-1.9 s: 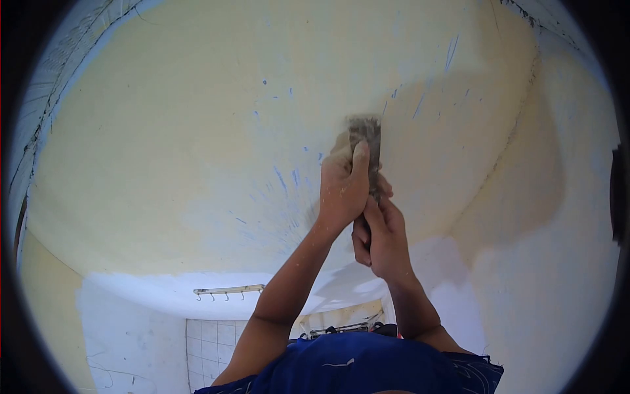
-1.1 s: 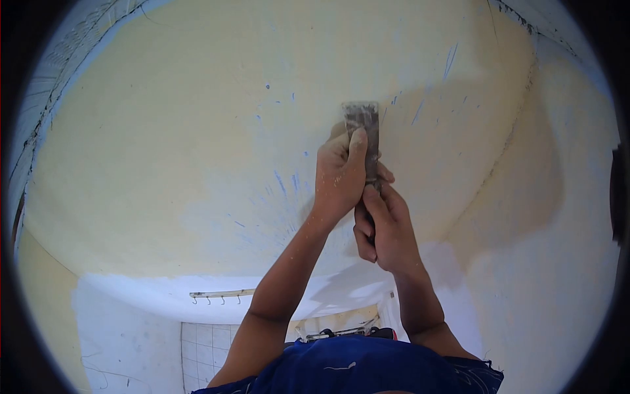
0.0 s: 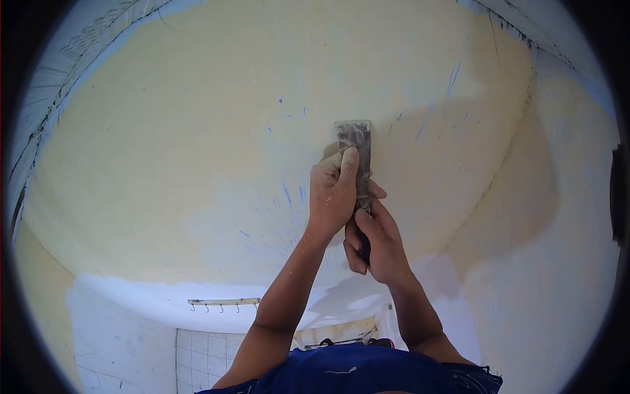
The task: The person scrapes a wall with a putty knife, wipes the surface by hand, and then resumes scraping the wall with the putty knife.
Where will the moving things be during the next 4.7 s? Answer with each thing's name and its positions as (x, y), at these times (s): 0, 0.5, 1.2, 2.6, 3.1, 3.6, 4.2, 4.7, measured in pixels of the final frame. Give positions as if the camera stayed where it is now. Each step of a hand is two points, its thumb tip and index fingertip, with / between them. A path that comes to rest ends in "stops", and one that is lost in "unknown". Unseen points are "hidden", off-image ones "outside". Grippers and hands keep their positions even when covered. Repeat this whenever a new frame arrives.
metal putty knife with black handle: (362, 185) (353, 186) (351, 178) (344, 168) (342, 165) (341, 139) (339, 128) (339, 128)
left hand: (353, 146)/(365, 174) (344, 153)/(354, 179) (338, 142)/(352, 170) (331, 126)/(349, 157) (329, 120)/(349, 148) (327, 90)/(347, 121) (327, 80)/(343, 114) (328, 75)/(343, 106)
right hand: (362, 204)/(354, 214) (352, 212)/(344, 212) (348, 204)/(341, 208) (340, 195)/(336, 206) (338, 189)/(332, 200) (337, 161)/(337, 178) (336, 153)/(336, 173) (335, 147)/(332, 165)

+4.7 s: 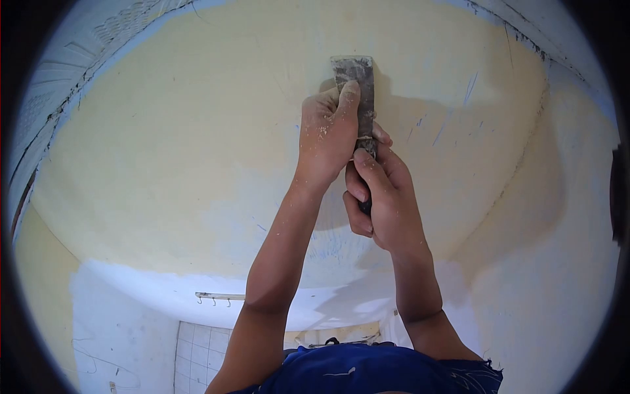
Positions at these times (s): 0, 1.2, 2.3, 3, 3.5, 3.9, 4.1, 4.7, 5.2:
metal putty knife with black handle: (365, 129) (368, 109) (351, 282) (333, 285) (342, 300) (351, 296) (361, 273) (346, 232) (340, 237)
left hand: (356, 80)/(369, 109) (358, 57)/(374, 89) (330, 296)/(330, 293) (338, 290)/(345, 289) (344, 303)/(354, 304) (352, 292)/(359, 303) (352, 266)/(356, 268) (330, 201)/(340, 218) (354, 232)/(353, 228)
right hand: (361, 147)/(357, 164) (366, 123)/(360, 143) (354, 291)/(358, 289) (334, 305)/(343, 297) (340, 326)/(341, 325) (363, 307)/(348, 318) (367, 289)/(359, 291) (347, 256)/(349, 248) (345, 250)/(345, 240)

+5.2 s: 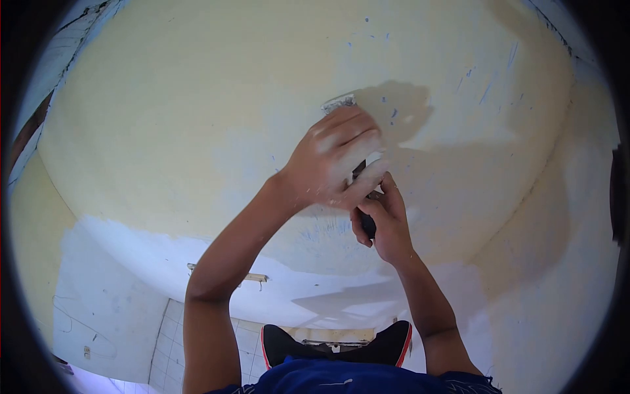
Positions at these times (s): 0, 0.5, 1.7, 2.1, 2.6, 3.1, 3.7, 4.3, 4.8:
metal putty knife with black handle: (358, 169) (347, 156) (346, 161) (350, 165) (349, 166) (349, 167) (355, 154) (353, 149) (350, 146)
left hand: (376, 155)/(376, 148) (394, 154)/(355, 142) (395, 162)/(356, 150) (398, 163)/(360, 149) (395, 169)/(363, 152) (398, 171)/(361, 156) (401, 147)/(367, 137) (404, 135)/(366, 131) (404, 130)/(364, 126)
right hand: (360, 193)/(362, 184) (354, 168)/(347, 163) (352, 175)/(348, 178) (357, 177)/(352, 181) (355, 179)/(349, 181) (357, 181)/(350, 180) (365, 166)/(355, 165) (362, 156)/(355, 163) (363, 151)/(353, 156)

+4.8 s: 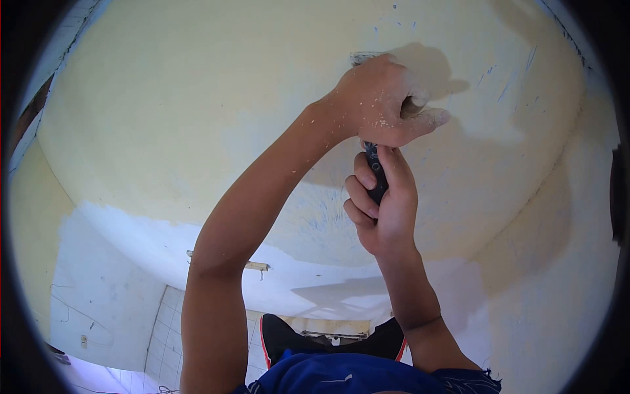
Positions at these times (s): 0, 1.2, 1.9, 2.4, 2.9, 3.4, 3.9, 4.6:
metal putty knife with black handle: (370, 133) (372, 248) (388, 289) (391, 290) (431, 252) (427, 143) (432, 129) (436, 108)
left hand: (426, 120)/(385, 113) (379, 232)/(379, 226) (365, 225)/(370, 231) (409, 141)/(442, 100) (370, 238)/(373, 216) (415, 104)/(418, 142) (421, 86)/(424, 130) (424, 67)/(427, 111)
right hand: (385, 140)/(374, 144) (362, 260)/(361, 259) (394, 302)/(384, 307) (395, 302)/(383, 308) (430, 273)/(428, 253) (410, 195)/(424, 144) (422, 181)/(424, 132) (424, 156)/(429, 111)

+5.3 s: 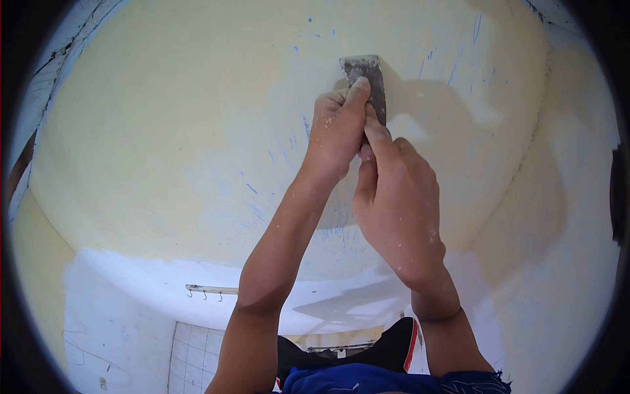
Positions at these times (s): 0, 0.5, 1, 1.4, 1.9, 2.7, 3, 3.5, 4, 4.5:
metal putty knife with black handle: (379, 118) (378, 107) (375, 94) (382, 141) (394, 138) (397, 138) (401, 113) (405, 126) (416, 128) (420, 129)
left hand: (361, 78)/(370, 117) (365, 68)/(372, 107) (360, 54)/(369, 90) (374, 115)/(376, 152) (386, 105)/(389, 142) (387, 106)/(392, 143) (391, 81)/(398, 120) (396, 98)/(398, 137) (409, 93)/(412, 129) (417, 94)/(415, 127)
right hand: (376, 160)/(374, 122) (368, 145)/(376, 103) (371, 128)/(372, 89) (370, 188)/(377, 147) (383, 180)/(390, 136) (386, 183)/(391, 145) (390, 151)/(396, 115) (391, 167)/(401, 128) (406, 162)/(411, 130) (410, 165)/(415, 131)

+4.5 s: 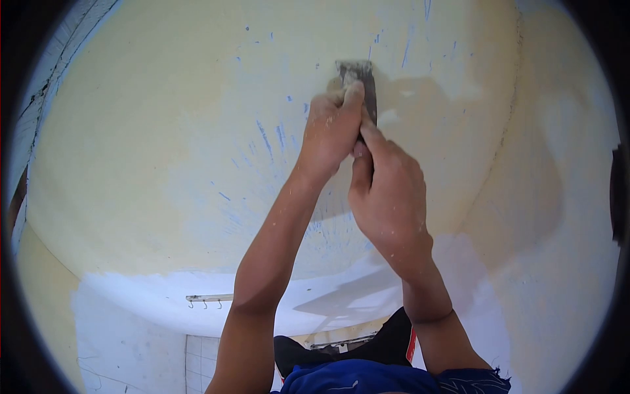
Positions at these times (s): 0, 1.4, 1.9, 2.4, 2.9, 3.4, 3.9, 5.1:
metal putty knife with black handle: (369, 116) (375, 94) (379, 93) (402, 95) (404, 86) (404, 82) (399, 97) (320, 292)
left hand: (361, 81)/(363, 115) (370, 61)/(372, 93) (372, 58)/(377, 88) (390, 64)/(395, 95) (398, 55)/(399, 86) (392, 53)/(397, 80) (394, 67)/(397, 100) (311, 309)/(312, 296)
right hand: (362, 154)/(365, 119) (372, 126)/(373, 100) (374, 119)/(375, 92) (401, 119)/(395, 103) (403, 108)/(398, 88) (404, 102)/(397, 82) (397, 123)/(392, 103) (332, 307)/(328, 294)

